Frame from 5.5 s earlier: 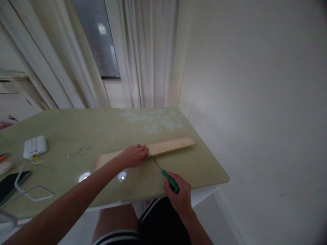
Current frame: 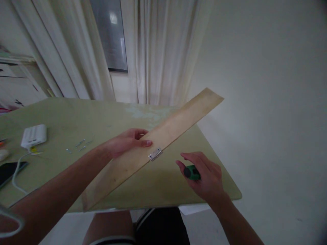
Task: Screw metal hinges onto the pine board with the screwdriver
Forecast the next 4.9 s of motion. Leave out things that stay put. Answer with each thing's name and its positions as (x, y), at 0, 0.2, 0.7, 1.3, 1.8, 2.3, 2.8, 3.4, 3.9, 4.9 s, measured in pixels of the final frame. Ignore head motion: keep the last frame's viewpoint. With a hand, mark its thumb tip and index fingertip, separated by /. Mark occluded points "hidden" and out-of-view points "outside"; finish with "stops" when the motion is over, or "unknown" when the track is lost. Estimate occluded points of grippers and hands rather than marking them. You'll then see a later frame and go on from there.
pine board with metal hinge: (152, 146) (155, 154) (154, 181) (154, 174) (155, 170) (154, 169) (155, 171) stops
green-handled screwdriver: (197, 172) (187, 168) (174, 187) (173, 176) (171, 171) (173, 170) (179, 187) (177, 190) (175, 189) (171, 191)
left hand: (155, 144)/(155, 140) (158, 152)/(156, 148) (158, 179)/(160, 173) (158, 171)/(156, 169) (156, 164)/(156, 156) (147, 185)/(154, 160) (149, 183)/(152, 163) (149, 179)/(152, 177) stops
right hand: (180, 162)/(181, 155) (174, 168)/(172, 151) (167, 192)/(160, 166) (165, 184)/(160, 162) (163, 184)/(160, 163) (161, 184)/(162, 162) (168, 182)/(171, 180) (161, 188)/(168, 184) (161, 191)/(166, 181) (157, 192)/(165, 182)

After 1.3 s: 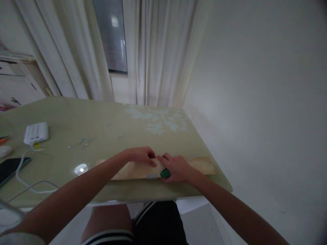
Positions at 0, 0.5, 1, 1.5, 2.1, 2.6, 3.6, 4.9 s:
green-handled screwdriver: (170, 171) (168, 167) (170, 166) (176, 180) (174, 183) (172, 182) (169, 184) (168, 164)
left hand: (156, 167)/(154, 165) (155, 161)/(154, 154) (146, 180)/(153, 158) (148, 178)/(151, 160) (148, 174)/(151, 172) (148, 175)/(151, 171) (148, 175)/(151, 172) (149, 174)/(148, 172)
right hand: (163, 179)/(158, 159) (161, 179)/(159, 160) (159, 179)/(160, 159) (165, 176)/(169, 174) (159, 182)/(166, 178) (159, 184)/(164, 176) (156, 184)/(163, 176) (171, 152)/(173, 151)

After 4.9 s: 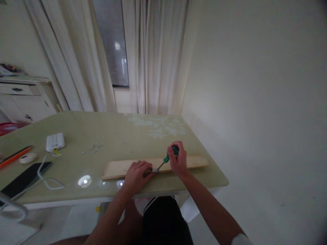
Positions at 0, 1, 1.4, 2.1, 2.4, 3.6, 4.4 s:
green-handled screwdriver: (168, 158) (157, 155) (155, 151) (153, 145) (153, 147) (153, 149) (155, 151)
left hand: (152, 171)/(151, 170) (148, 175)/(147, 162) (144, 174)/(144, 161) stops
right hand: (169, 148)/(171, 148) (154, 145)/(157, 145) (150, 140)/(153, 141) (148, 131)/(151, 134) (147, 134)/(150, 137) (147, 139)/(151, 140) (149, 144)/(152, 144)

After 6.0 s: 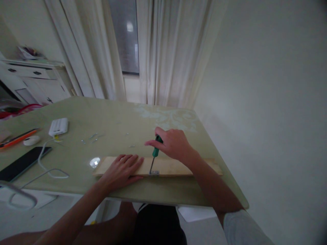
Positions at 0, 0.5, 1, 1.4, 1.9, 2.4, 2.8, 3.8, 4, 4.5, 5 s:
green-handled screwdriver: (155, 152) (154, 154) (152, 157) (153, 155) (154, 154) (157, 157) (153, 159) (162, 162) (164, 161) (164, 160) (159, 162)
left hand: (141, 175)/(143, 160) (141, 176)/(142, 160) (141, 176)/(143, 160) (141, 176)/(143, 160) (142, 174)/(143, 160) (141, 174)/(143, 160) (142, 174)/(143, 160) (154, 176)/(156, 161) stops
right hand: (149, 140)/(156, 139) (148, 143)/(153, 142) (147, 148)/(148, 147) (148, 146)/(151, 143) (146, 145)/(154, 142) (149, 145)/(163, 148) (145, 153)/(155, 149) (165, 159)/(164, 154) (164, 158)/(164, 153) (156, 152)/(167, 152) (153, 157)/(161, 156)

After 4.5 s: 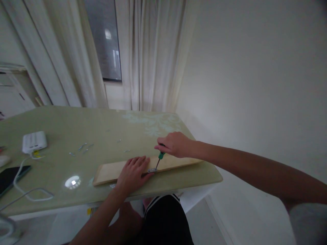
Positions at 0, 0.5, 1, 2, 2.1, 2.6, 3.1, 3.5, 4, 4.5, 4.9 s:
right hand: (155, 149)/(162, 148) (153, 153)/(158, 152) (153, 156)/(153, 155) (152, 147)/(161, 144) (153, 152)/(157, 149) (152, 152)/(153, 149) (152, 147)/(158, 145) (149, 147)/(155, 145) (152, 153)/(153, 150) stops

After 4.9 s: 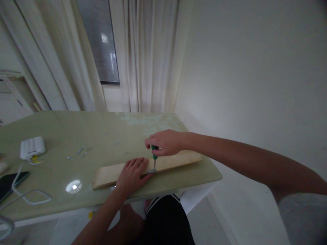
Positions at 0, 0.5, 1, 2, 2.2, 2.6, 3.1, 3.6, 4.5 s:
left hand: (150, 172)/(149, 162) (151, 173)/(149, 162) (150, 174)/(149, 162) (150, 175)/(149, 164) (150, 175)/(149, 164) (150, 174)/(149, 165) (151, 174)/(149, 165) (150, 173)/(147, 171) (148, 171)/(150, 169)

